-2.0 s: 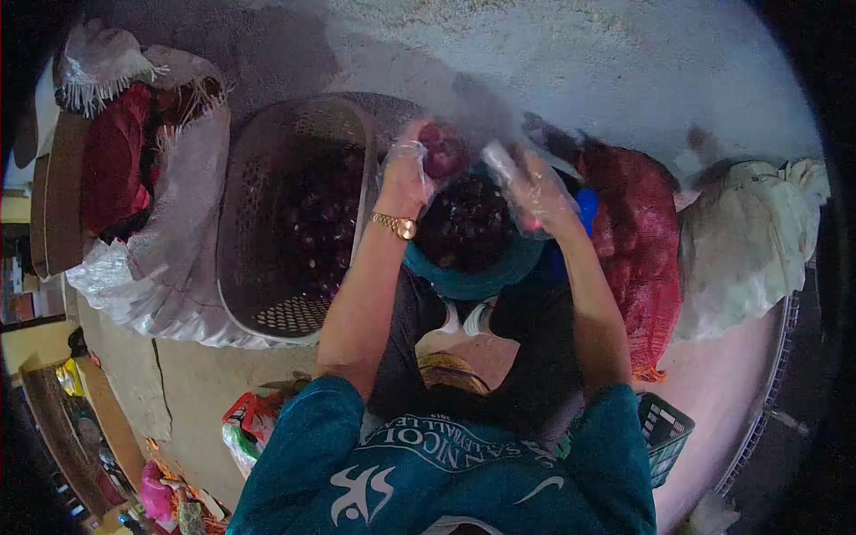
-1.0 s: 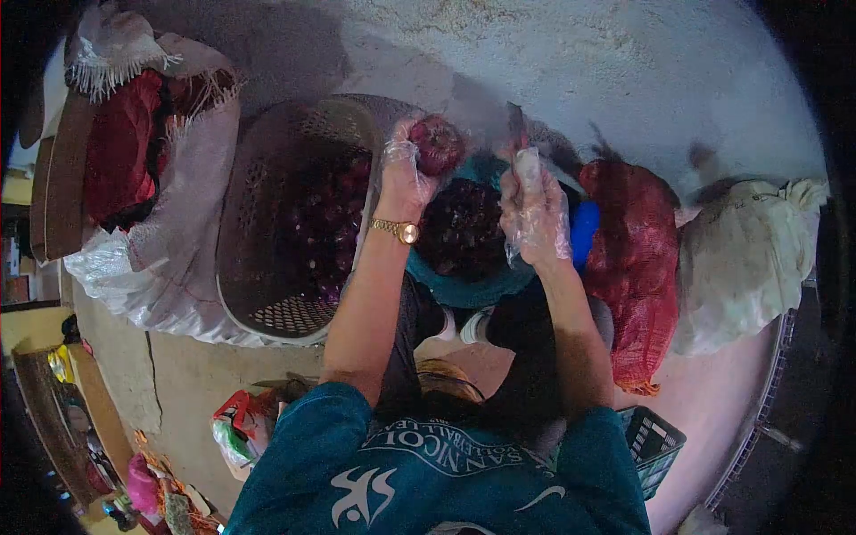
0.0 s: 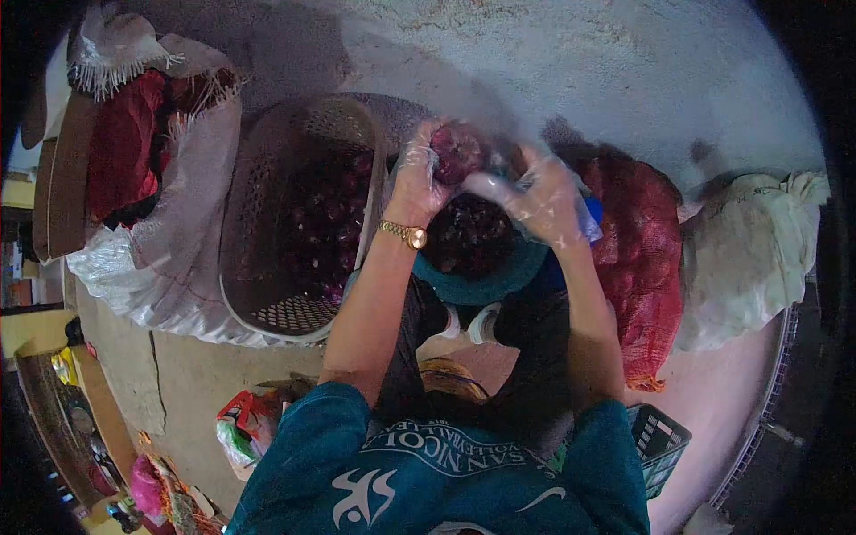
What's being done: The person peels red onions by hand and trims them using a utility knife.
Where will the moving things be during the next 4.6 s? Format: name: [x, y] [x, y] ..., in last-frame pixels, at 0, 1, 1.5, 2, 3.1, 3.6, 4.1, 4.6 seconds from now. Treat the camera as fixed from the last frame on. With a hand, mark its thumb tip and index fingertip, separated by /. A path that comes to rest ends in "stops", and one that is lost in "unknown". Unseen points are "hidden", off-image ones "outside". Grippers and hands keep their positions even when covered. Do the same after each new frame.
red onion: [457, 152] [469, 163] [470, 164] [471, 167] stops
red-handled utility knife: [515, 163] [506, 175] [505, 177] [506, 180] [509, 178] [495, 178] [498, 178] [491, 180]
left hand: [437, 119]/[455, 120] [458, 129]/[480, 137] [462, 128]/[480, 137] [459, 129]/[479, 137] [459, 132]/[473, 133] [460, 130]/[471, 140] [452, 132]/[465, 134] [457, 136]/[470, 143]
right hand: [491, 166]/[509, 145] [474, 201]/[516, 166] [479, 200]/[519, 166] [479, 201]/[520, 171] [478, 201]/[518, 171] [467, 203]/[507, 177] [472, 198]/[510, 176] [465, 209]/[500, 176]

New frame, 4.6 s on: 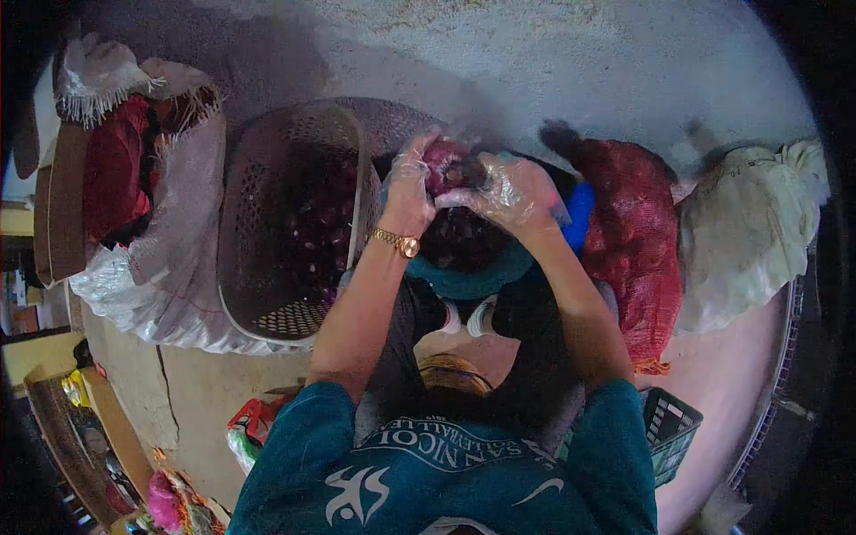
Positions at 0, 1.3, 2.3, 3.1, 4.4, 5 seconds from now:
red onion: [445, 165] [432, 156] [428, 152] [436, 161] stops
left hand: [435, 132]/[448, 137] [401, 134]/[424, 134] [399, 132]/[421, 130] [415, 131]/[429, 139] stops
right hand: [448, 203]/[482, 168] [441, 180]/[464, 179] [432, 182]/[457, 174] [434, 187]/[467, 176] [437, 185]/[464, 177] [434, 194]/[462, 179]

